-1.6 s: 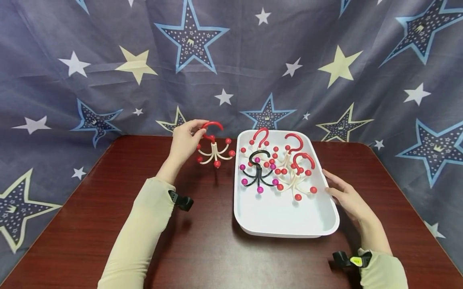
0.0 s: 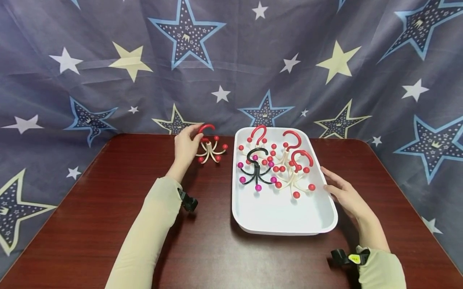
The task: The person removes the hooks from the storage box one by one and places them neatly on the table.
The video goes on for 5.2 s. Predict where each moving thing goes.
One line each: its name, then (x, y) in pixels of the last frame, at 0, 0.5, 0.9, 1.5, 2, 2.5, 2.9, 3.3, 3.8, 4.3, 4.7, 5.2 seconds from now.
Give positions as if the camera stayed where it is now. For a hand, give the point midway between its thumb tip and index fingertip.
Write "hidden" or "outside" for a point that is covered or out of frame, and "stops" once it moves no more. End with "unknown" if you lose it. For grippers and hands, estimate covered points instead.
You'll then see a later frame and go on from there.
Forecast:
black multi-prong hanger with magenta tips: (257, 167) (257, 167) (257, 167) (258, 167) (258, 162) (247, 151) (232, 147) (211, 145) (190, 146) (180, 143) stops
left hand: (198, 128) (217, 129) (243, 145) (251, 150) (249, 143) (235, 131) (216, 125) (194, 123) (174, 124) (163, 122) stops

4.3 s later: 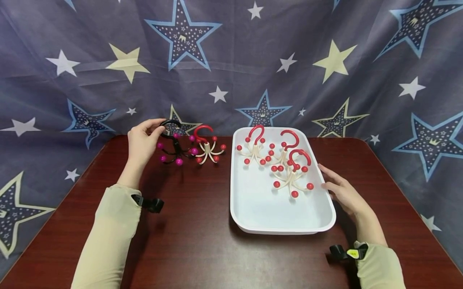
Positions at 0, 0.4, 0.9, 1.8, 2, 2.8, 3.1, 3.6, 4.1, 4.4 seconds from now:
left hand: (160, 123) (158, 123) (159, 126) (163, 129) (162, 126) (199, 124) (218, 128) (253, 137) (281, 148) (289, 150)

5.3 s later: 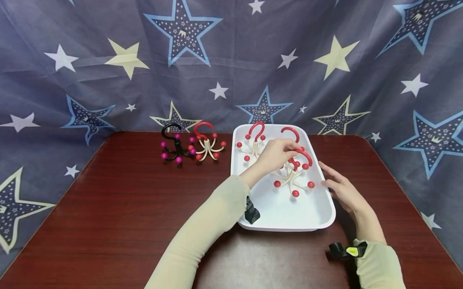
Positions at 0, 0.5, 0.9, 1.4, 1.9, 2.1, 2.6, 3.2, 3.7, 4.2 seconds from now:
cream multi-prong hanger with red hook: (293, 171) (295, 167) (286, 162) (269, 156) (251, 153) (244, 151) (225, 150) (211, 152) (206, 157) (204, 164)
left hand: (294, 151) (295, 144) (284, 137) (263, 131) (244, 127) (236, 126) (216, 126) (200, 129) (194, 135) (194, 143)

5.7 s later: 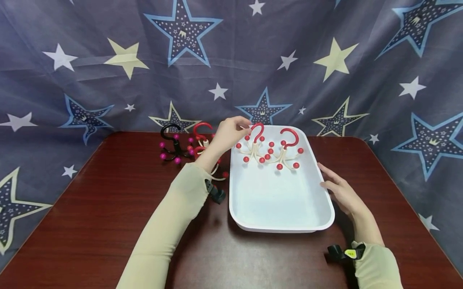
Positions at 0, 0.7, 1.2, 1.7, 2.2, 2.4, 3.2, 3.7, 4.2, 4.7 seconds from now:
cream multi-prong hanger with red hook: (255, 144) (255, 144) (254, 141) (252, 134) (236, 125) (228, 124) (191, 125) (178, 129) (169, 138) (166, 149)
left hand: (246, 127) (253, 126) (251, 121) (248, 111) (231, 99) (224, 96) (182, 94) (166, 99) (157, 108) (156, 124)

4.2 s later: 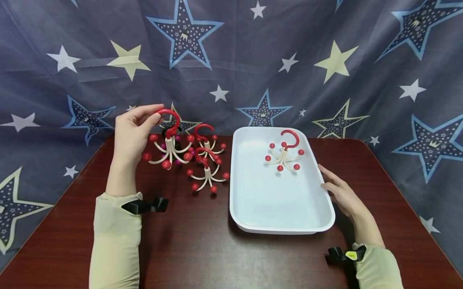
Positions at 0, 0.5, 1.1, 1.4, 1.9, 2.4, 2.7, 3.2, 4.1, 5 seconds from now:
cream multi-prong hanger with red hook: (170, 139) (168, 150) (170, 160) (170, 163) stops
left hand: (159, 110) (158, 125) (159, 138) (159, 142) (158, 147) (164, 137) (186, 130) (225, 127) (273, 127) (288, 134)

